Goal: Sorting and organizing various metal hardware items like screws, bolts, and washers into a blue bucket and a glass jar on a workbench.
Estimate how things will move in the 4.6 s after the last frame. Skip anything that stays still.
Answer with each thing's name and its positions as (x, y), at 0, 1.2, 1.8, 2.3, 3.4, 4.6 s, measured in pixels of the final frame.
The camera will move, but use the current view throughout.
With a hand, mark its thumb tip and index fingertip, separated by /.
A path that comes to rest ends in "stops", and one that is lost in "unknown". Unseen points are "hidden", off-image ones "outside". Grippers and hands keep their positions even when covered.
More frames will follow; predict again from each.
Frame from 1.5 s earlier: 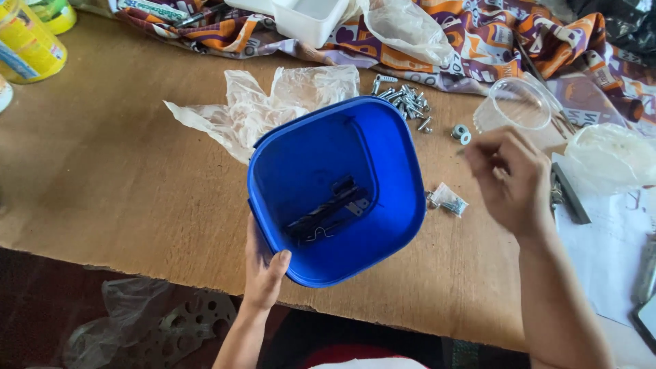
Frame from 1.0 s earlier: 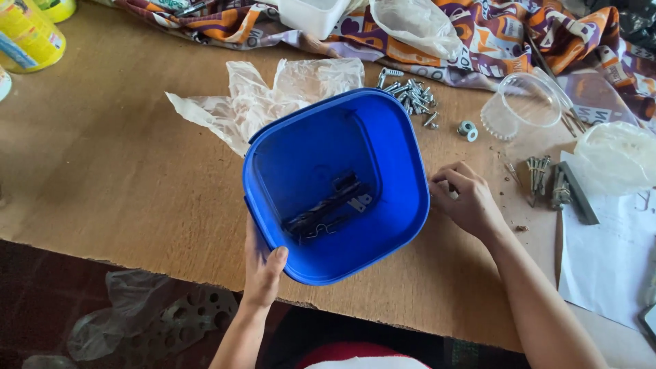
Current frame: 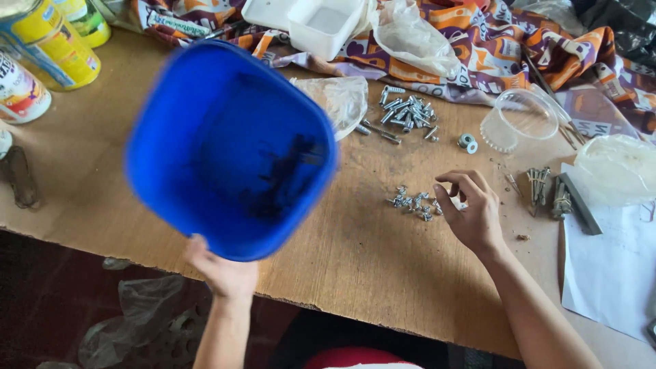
blue plastic tub: (232, 152) (147, 105) stops
clear round plastic cup: (519, 120) (519, 120) (519, 121) (456, 125) (432, 151) (432, 151)
small clear packet of screws: (457, 203) (457, 203) (457, 203) (457, 203) (469, 204) (510, 203)
left hand: (192, 227)/(200, 186) (177, 151)/(127, 133) (377, 173)/(385, 150) (368, 165)/(368, 141) (376, 171)/(380, 153) (387, 196)/(391, 182)
right hand: (438, 184)/(439, 179) (455, 183)/(456, 170) (516, 141)/(541, 118) (463, 156)/(460, 157) (445, 216)/(450, 206) (476, 168)/(479, 158)

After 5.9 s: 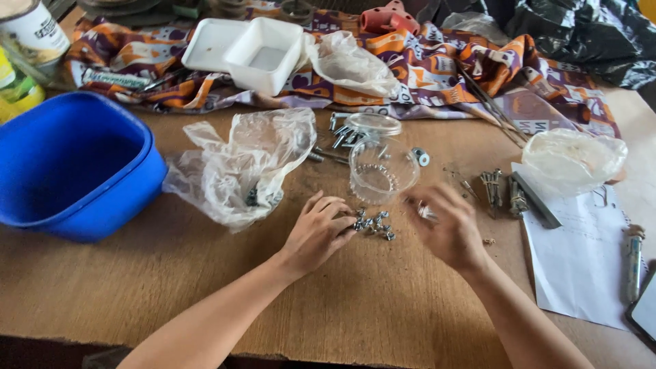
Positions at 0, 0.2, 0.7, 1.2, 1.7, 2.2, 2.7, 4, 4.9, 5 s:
small silver screws: (373, 224) (373, 224) (373, 224) (360, 218) (375, 225) (375, 225) (375, 225) (375, 225) (353, 218) (354, 216)
left hand: (352, 232)/(354, 221) (358, 232)/(356, 225) (354, 235)/(350, 229) (345, 228)/(350, 224) (345, 221)/(350, 214) (341, 221)/(345, 204) (340, 215)/(335, 194) (355, 240)/(354, 236) (352, 225)/(352, 203) (354, 224)/(352, 204)
right hand: (404, 205)/(401, 198) (413, 177)/(410, 172) (382, 216)/(379, 213) (361, 232)/(359, 231) (381, 213)/(376, 206) (401, 183)/(398, 176) (384, 203)/(380, 196) (390, 197)/(396, 190) (360, 230)/(351, 226) (359, 228)/(353, 224)

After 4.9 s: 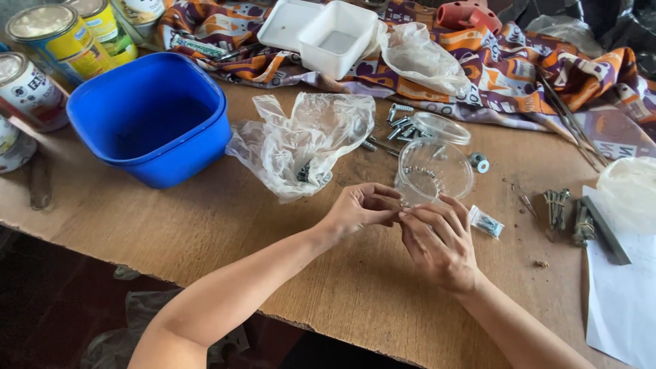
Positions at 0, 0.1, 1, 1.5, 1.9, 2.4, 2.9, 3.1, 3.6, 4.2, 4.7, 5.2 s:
small silver screws: (402, 209) (404, 207) (412, 217) (409, 214) (407, 212) (423, 223) (407, 214) (409, 217) (414, 220) (427, 224) stops
left hand: (399, 216)/(402, 195) (401, 216)/(402, 196) (395, 225)/(400, 219) stops
right hand: (407, 222)/(400, 216) (406, 220)/(402, 214) (426, 211)/(429, 204) (407, 231)/(405, 216) (413, 223)/(411, 217) (458, 192)/(455, 188) (416, 225)/(414, 211) (411, 225)/(410, 211) (409, 225)/(407, 215) (418, 214)/(420, 208) (436, 196)/(439, 189) (442, 221)/(444, 222)

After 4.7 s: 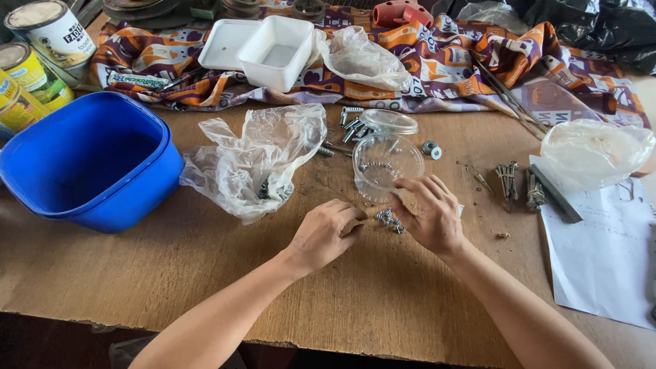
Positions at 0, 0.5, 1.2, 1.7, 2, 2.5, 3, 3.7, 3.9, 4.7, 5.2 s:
small silver screws: (390, 220) (390, 220) (386, 218) (381, 216) (383, 219) (374, 214) (388, 220) stops
right hand: (391, 191)/(392, 184) (403, 213)/(405, 214) (392, 215)/(389, 209) (390, 214)/(387, 208) (375, 234)/(375, 224) (371, 240)/(372, 233) (424, 181)/(421, 178) (403, 193)/(399, 186) (391, 207)/(390, 198) (414, 182)/(418, 174) (390, 214)/(391, 211)

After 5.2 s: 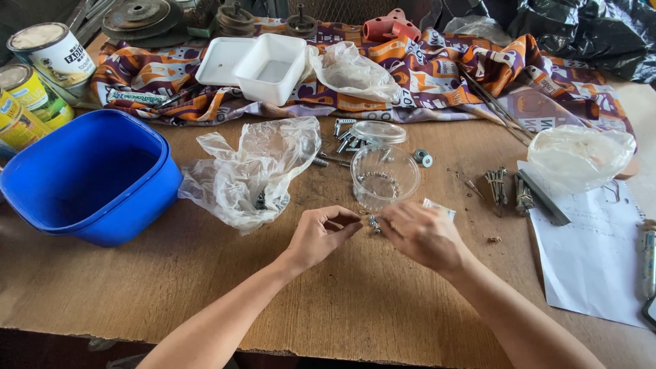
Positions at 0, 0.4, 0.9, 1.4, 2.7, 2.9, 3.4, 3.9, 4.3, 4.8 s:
left hand: (361, 228)/(363, 221) (359, 229)/(360, 221) (357, 231)/(361, 222) (355, 233)/(360, 223) (349, 238)/(353, 234) (353, 235)/(357, 230) (348, 234)/(349, 232) (348, 230)/(354, 227) (348, 228)/(357, 218) (356, 229)/(366, 202)
right hand: (383, 221)/(384, 218) (382, 234)/(380, 224) (378, 233)/(379, 229) (392, 206)/(390, 202) (411, 191)/(403, 188) (412, 191)/(403, 187) (410, 192)/(401, 187) (410, 193)/(400, 189) (408, 194)/(399, 189) (378, 222)/(375, 214)

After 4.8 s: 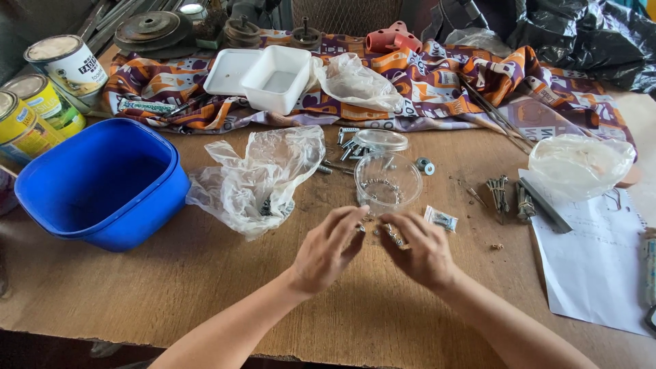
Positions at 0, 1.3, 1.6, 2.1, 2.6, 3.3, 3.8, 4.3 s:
left hand: (359, 235)/(369, 209) (359, 240)/(364, 206) (357, 236)/(361, 205) (358, 237)/(363, 210) (363, 242)/(365, 229) stops
right hand: (381, 228)/(378, 220) (397, 206)/(399, 201) (381, 242)/(377, 233) (382, 242)/(380, 243) (369, 240)/(363, 237) (370, 242)/(364, 231) (411, 190)/(410, 187) (405, 191)/(405, 189)

